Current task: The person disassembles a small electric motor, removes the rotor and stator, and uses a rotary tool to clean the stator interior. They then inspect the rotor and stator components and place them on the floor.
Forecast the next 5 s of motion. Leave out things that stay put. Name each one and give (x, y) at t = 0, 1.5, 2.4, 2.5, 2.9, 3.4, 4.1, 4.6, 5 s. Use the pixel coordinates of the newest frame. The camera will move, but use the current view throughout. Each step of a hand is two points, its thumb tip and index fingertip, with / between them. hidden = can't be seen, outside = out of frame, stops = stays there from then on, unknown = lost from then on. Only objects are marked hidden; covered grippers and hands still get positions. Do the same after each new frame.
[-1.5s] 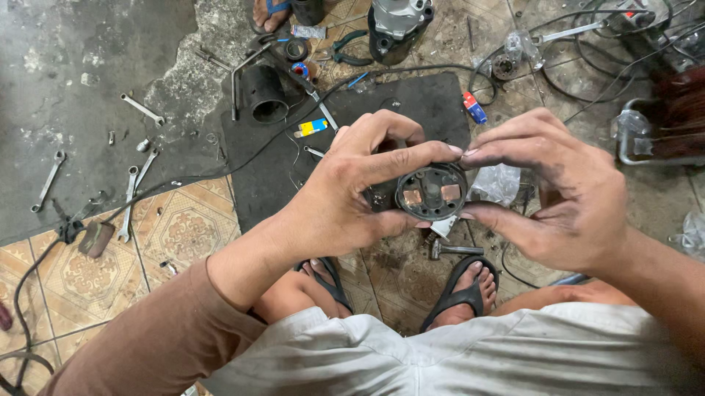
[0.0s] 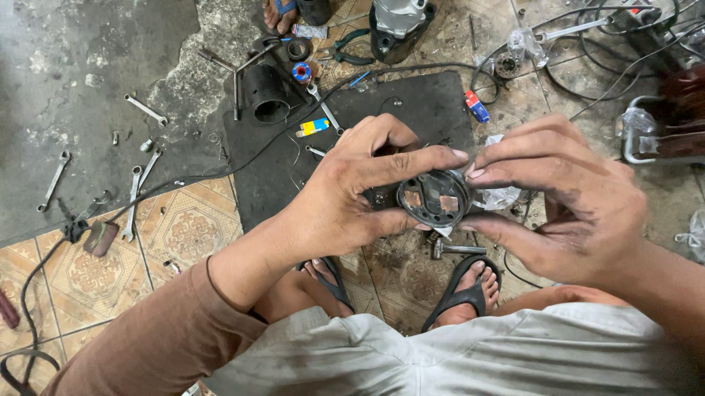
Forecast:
left hand: (423, 238)/(458, 158) (420, 233)/(452, 148) (419, 234)/(453, 150) (421, 235)/(453, 150) (423, 236)/(449, 151) (427, 240)/(451, 149) (426, 245)/(444, 142) (424, 239)/(447, 162) (427, 237)/(444, 162)
right hand: (465, 224)/(484, 176) (468, 206)/(476, 157) (469, 205)/(478, 158) (468, 204)/(477, 157) (469, 207)/(478, 158) (466, 208)/(477, 156) (469, 210)/(477, 158) (469, 219)/(476, 157) (474, 218)/(478, 156)

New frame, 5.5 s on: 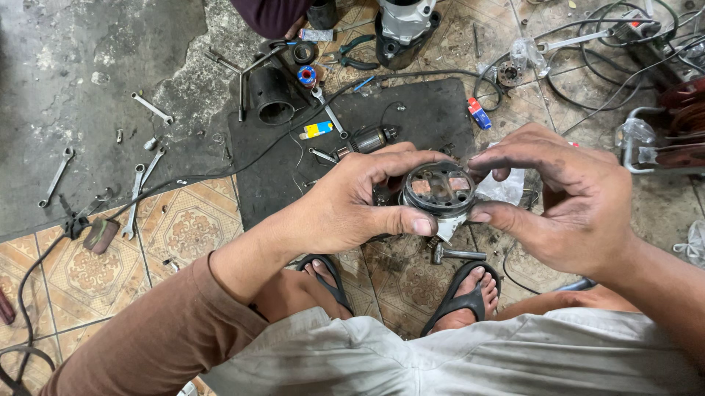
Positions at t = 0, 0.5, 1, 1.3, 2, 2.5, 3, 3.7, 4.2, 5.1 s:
left hand: (432, 238)/(451, 165) (432, 239)/(450, 165) (432, 212)/(448, 172) (431, 206)/(453, 173) (431, 230)/(441, 139) (430, 235)/(452, 149) (430, 234)/(455, 149) (430, 231)/(454, 147) (426, 230)/(452, 147) (438, 238)/(460, 151)
right hand: (476, 219)/(482, 158) (477, 222)/(484, 159) (474, 208)/(478, 158) (475, 203)/(476, 157) (473, 202)/(476, 151) (469, 210)/(470, 151) (468, 210)/(470, 152) (467, 209)/(470, 151) (469, 211)/(477, 155) (460, 219)/(462, 155)

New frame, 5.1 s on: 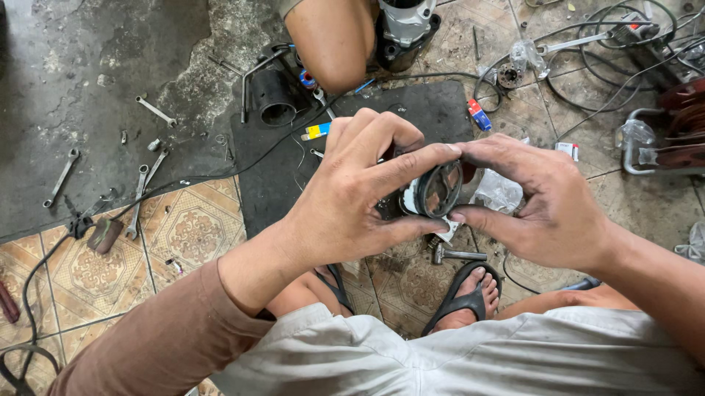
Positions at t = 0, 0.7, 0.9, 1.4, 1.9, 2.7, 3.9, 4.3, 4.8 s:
round solenoid cap with copper contacts: (434, 190) (434, 195) (434, 190) (433, 188) (423, 177) (354, 111) (366, 135) (347, 130) (292, 146)
left hand: (435, 235)/(455, 149) (442, 239)/(465, 151) (435, 238)/(456, 148) (425, 233)/(455, 146) (423, 216)/(434, 136) (345, 118)/(352, 73) (358, 124)/(380, 110) (333, 112)/(364, 108) (267, 127)/(305, 117)
right hand: (458, 217)/(459, 153) (457, 217)/(444, 159) (459, 216)/(450, 155) (458, 219)/(464, 150) (465, 212)/(468, 150) (545, 106)/(550, 75) (409, 238)/(406, 230) (401, 238)/(391, 219) (389, 205)/(391, 199)

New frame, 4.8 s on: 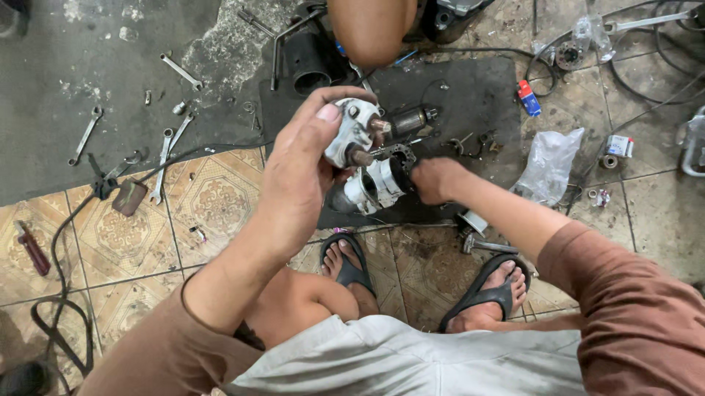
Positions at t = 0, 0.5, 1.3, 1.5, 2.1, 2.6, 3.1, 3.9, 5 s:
round solenoid cap with copper contacts: (352, 133) (332, 115) (373, 100) (391, 96) (433, 94) (435, 88) (427, 107) (388, 111) (382, 103)
medium combination wrench: (367, 86) (362, 80) (568, 31) (670, 32) (492, 174) (483, 168) (488, 150) (482, 149) (482, 149)
left hand: (329, 111)/(368, 100) (312, 96)/(349, 88) (343, 88)/(386, 61) (355, 63)/(409, 59) (404, 55)/(459, 53) (407, 52)/(454, 47) (401, 71)/(434, 70) (373, 75)/(404, 90) (367, 65)/(400, 85)
right hand: (422, 192)/(423, 186) (363, 106)/(373, 94) (581, 37)/(556, 20) (594, 126)/(578, 104) (479, 170)/(466, 177) (480, 165)/(467, 165) (492, 166)/(479, 144) (485, 146)/(476, 110) (511, 148)/(498, 127)

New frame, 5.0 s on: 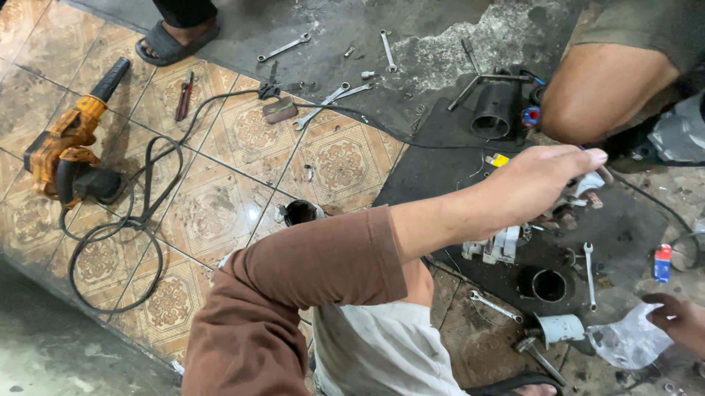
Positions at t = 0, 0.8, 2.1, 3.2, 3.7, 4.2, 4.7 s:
round solenoid cap with copper contacts: (580, 189) (578, 263) (502, 187) (616, 199) (679, 231) (685, 248) (671, 252)
left hand: (600, 155)/(607, 186) (611, 229)/(616, 260) (521, 151)/(526, 180) (625, 165)/(650, 185) (685, 187)/outside (694, 200)/outside (682, 206)/outside
right hand: (618, 300)/(615, 273) (621, 340)/(621, 317) outside (692, 274)/(671, 258) (646, 302)/(623, 303) (643, 315)/(622, 322) (644, 308)/(624, 320)

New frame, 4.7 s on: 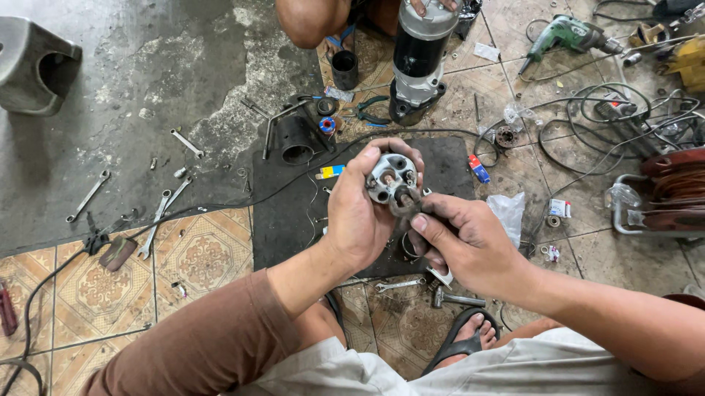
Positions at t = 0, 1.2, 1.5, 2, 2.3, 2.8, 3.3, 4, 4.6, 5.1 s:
round solenoid cap with copper contacts: (391, 178) (385, 178) (407, 185) (436, 203) (424, 199) (435, 212) (448, 215) (443, 208) stops
large combination wrench: (420, 227) (470, 183) (512, 172) stops
left hand: (371, 147)/(401, 150) (373, 159)/(393, 147) (419, 203)/(412, 158) (429, 242)/(447, 174) (419, 236)/(429, 164) (430, 248)/(437, 179) (448, 254)/(452, 167) (450, 244)/(431, 176) (448, 240)/(427, 183) (445, 240)/(426, 183)
right hand: (415, 222)/(413, 238) (446, 188)/(439, 190) (499, 176)/(498, 174) (523, 170)/(519, 159) (476, 206)/(463, 180) (457, 236)/(458, 186) (468, 228)/(465, 206) (480, 230)/(471, 180) (472, 228)/(464, 181) (469, 228)/(461, 184)

